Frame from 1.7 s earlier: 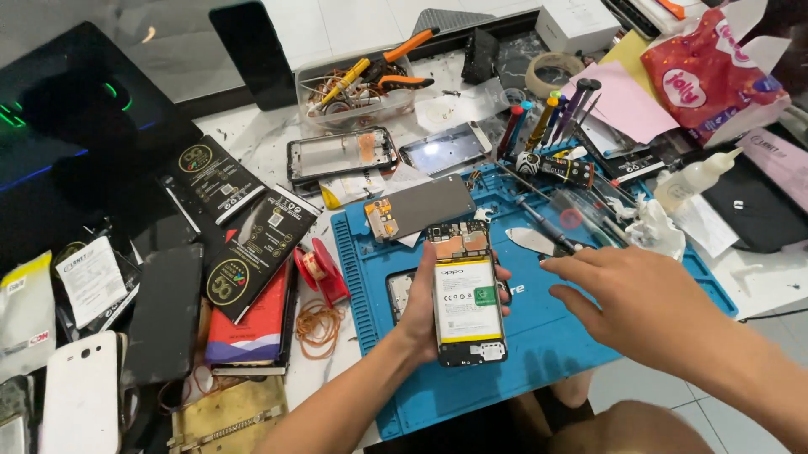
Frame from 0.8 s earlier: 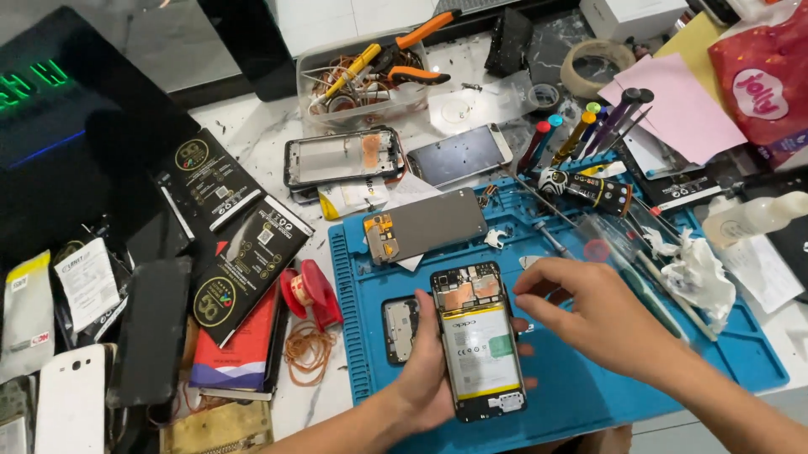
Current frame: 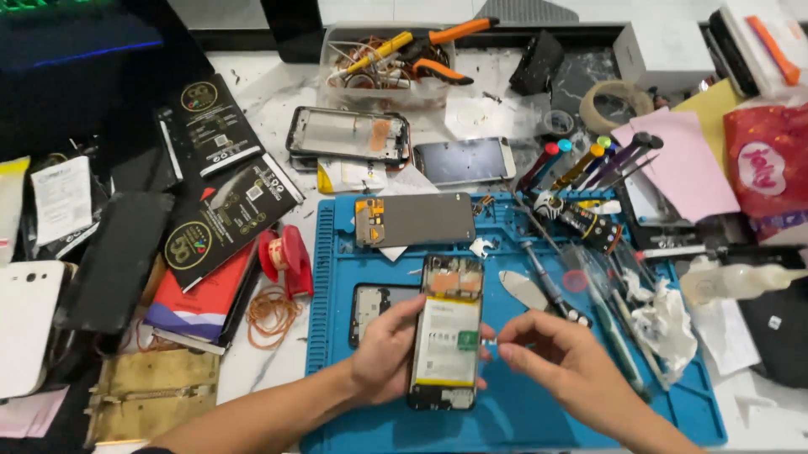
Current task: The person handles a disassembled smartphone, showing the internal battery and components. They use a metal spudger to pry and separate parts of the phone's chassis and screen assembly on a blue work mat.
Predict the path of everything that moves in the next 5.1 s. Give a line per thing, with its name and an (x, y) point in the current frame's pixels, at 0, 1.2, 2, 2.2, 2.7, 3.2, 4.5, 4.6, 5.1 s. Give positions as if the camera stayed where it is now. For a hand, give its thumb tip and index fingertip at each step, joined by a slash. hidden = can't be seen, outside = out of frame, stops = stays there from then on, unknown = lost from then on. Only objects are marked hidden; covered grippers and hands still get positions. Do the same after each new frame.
opened OPPO smartphone with exposed battery: (448, 333) (451, 315) (451, 319) (453, 317) (451, 316) (452, 320) (454, 317) (455, 322) (467, 337)
left hand: (425, 293)/(484, 306) (420, 280)/(485, 293) (425, 289)/(482, 296) (425, 287)/(482, 297) (425, 286)/(482, 294) (426, 289)/(481, 294) (449, 346)/(483, 313) (458, 360)/(486, 314) (484, 399)/(496, 307)
right hand: (502, 346)/(499, 350) (491, 305)/(485, 289) (483, 308)/(491, 301) (482, 308)/(489, 300) (475, 292)/(487, 297) (492, 297)/(496, 295) (485, 305)/(492, 299) (486, 304)/(489, 300) (487, 321)/(481, 311)

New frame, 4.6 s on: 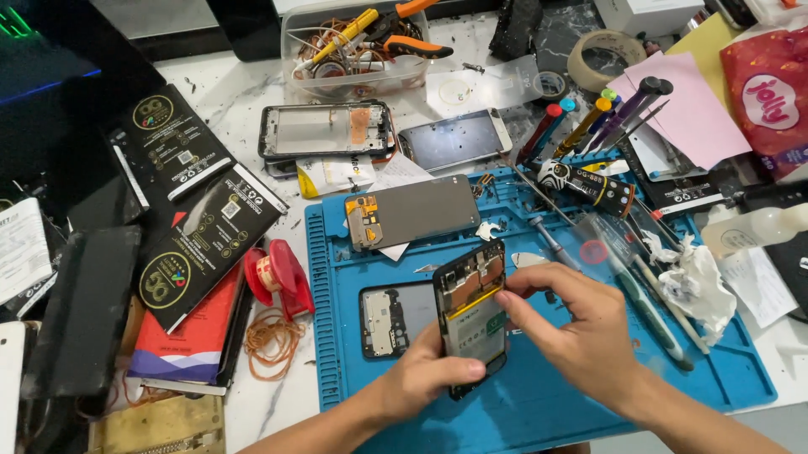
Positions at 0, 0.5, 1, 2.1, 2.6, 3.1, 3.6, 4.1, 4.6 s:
opened OPPO smartphone with exposed battery: (472, 319) (490, 335) (500, 342) (499, 334) (506, 343) (478, 332) stops
left hand: (483, 361)/(503, 304) (521, 403)/(516, 297) (524, 427)/(492, 293) (529, 416)/(508, 284) (525, 420)/(509, 301) (481, 361)/(519, 325) (479, 359)/(521, 325) (464, 349)/(518, 331) (469, 365)/(521, 339)
right hand: (504, 294)/(506, 290) (509, 314)/(500, 303) (512, 313)/(511, 311) (512, 312)/(506, 308) (520, 315)/(529, 330) (521, 302)/(524, 301) (514, 303)/(534, 296) (520, 297)/(525, 300) (518, 305)/(537, 305)

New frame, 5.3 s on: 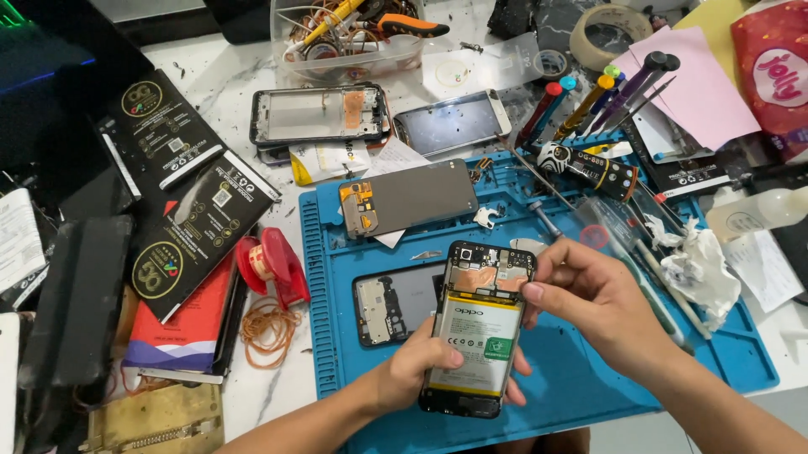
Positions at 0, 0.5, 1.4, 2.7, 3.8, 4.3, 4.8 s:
opened OPPO smartphone with exposed battery: (477, 329) (479, 332) (484, 334) (484, 337) (486, 343) (491, 351) (493, 355)
left hand: (467, 355)/(523, 329) (471, 357)/(524, 326) (479, 370)/(519, 334) (480, 379)/(519, 349) (478, 375)/(523, 358) (487, 384)/(529, 352) (484, 390)/(527, 365)
right hand: (530, 289)/(538, 290) (525, 296)/(542, 289) (523, 298)/(541, 293) (523, 301)/(551, 297) (542, 292)/(542, 282) (536, 297)/(522, 273) (532, 298)/(526, 290)

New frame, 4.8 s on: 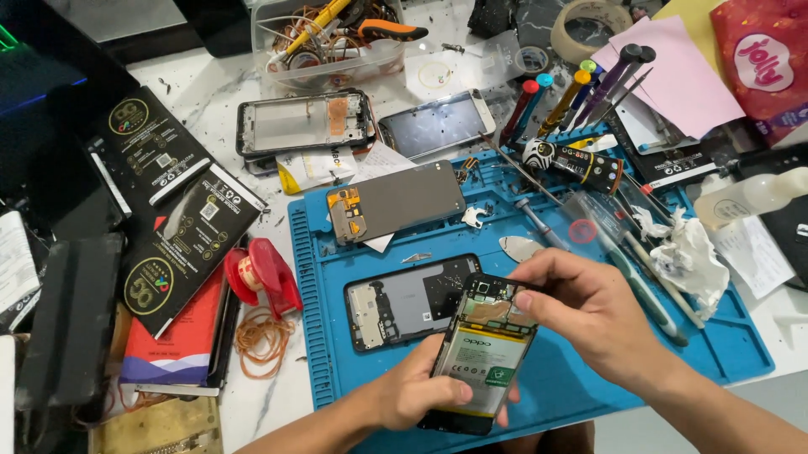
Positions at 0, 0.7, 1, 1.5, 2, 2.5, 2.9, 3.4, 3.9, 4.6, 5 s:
left hand: (473, 390)/(516, 362) (470, 383)/(515, 352) (471, 380)/(515, 352) (471, 384)/(515, 358) (473, 385)/(518, 358) (473, 387)/(517, 359) (473, 387)/(517, 360) (471, 383)/(518, 356) (466, 373)/(512, 357) stops
right hand: (518, 295)/(512, 288) (523, 288)/(510, 281) (523, 288)/(507, 279) (523, 289)/(504, 273) (525, 289)/(507, 275) (524, 290)/(507, 276) (526, 291)/(508, 277) (527, 287)/(509, 274) (542, 274)/(523, 248) (540, 279)/(522, 268) (544, 279)/(529, 273)

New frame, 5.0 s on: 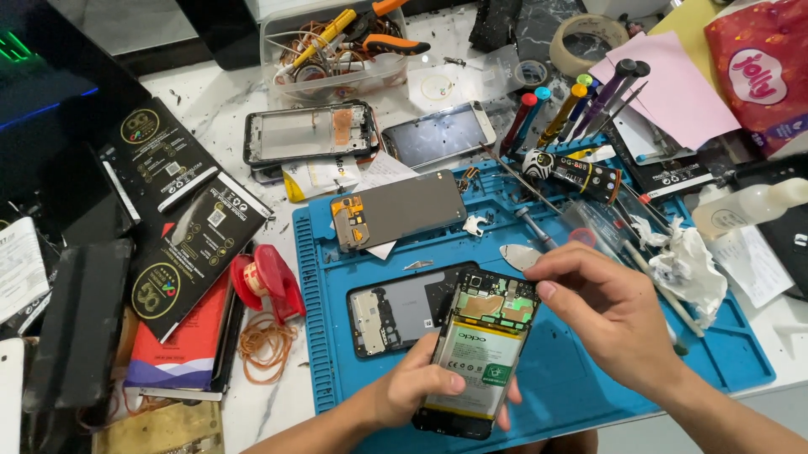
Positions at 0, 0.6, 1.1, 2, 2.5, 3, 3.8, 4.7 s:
opened OPPO smartphone with exposed battery: (477, 353) (475, 351) (477, 352) (481, 355) (480, 354) (481, 354) (482, 356) (460, 337)
tiny black phone component: hidden hidden hidden hidden hidden hidden (562, 286) (537, 286)
left hand: (468, 377)/(516, 362) (466, 374)/(514, 359) (470, 378)/(515, 353) (481, 389)/(517, 369) (479, 386)/(515, 361) (480, 387)/(516, 367) (478, 386)/(518, 351) (451, 363)/(503, 330)
right hand: (544, 284)/(529, 279) (544, 288)/(529, 276) (542, 290)/(531, 281) (542, 293)/(531, 288) (540, 295)/(528, 279) (549, 289)/(529, 279) (588, 288)/(572, 297) (557, 274)/(544, 258)

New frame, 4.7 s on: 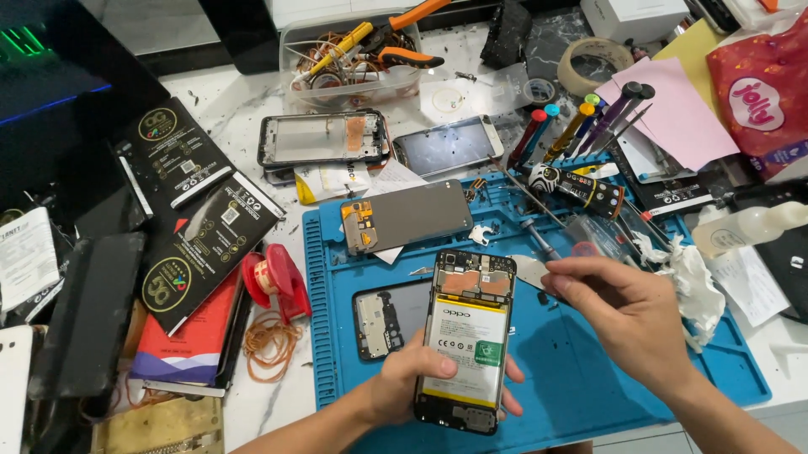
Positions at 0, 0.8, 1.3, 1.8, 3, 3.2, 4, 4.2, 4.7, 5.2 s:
opened OPPO smartphone with exposed battery: (466, 342) (466, 328) (442, 301) (384, 293) (374, 276) (384, 280) (395, 289) (393, 291) (382, 288) (401, 297)
metal pry spudger with flat blade and black handle: (555, 281) (555, 281) (556, 281) (550, 283) (573, 218) (564, 219) (535, 225) stops
left hand: (458, 366)/(508, 337) (454, 362)/(505, 330) (449, 323)/(474, 285) (388, 310)/(420, 274) (370, 295)/(404, 254) (383, 310)/(420, 262) (398, 331)/(434, 274) (394, 329)/(434, 279) (386, 331)/(433, 284) (430, 369)/(385, 266)
right hand: (562, 284)/(549, 269) (561, 273)/(550, 256) (577, 313)/(570, 277) (555, 304)/(556, 283) (606, 216)/(592, 207) (598, 218)/(591, 201) (505, 343)/(498, 320) (452, 357)/(443, 335) (439, 365)/(425, 342) (447, 371)/(441, 364)

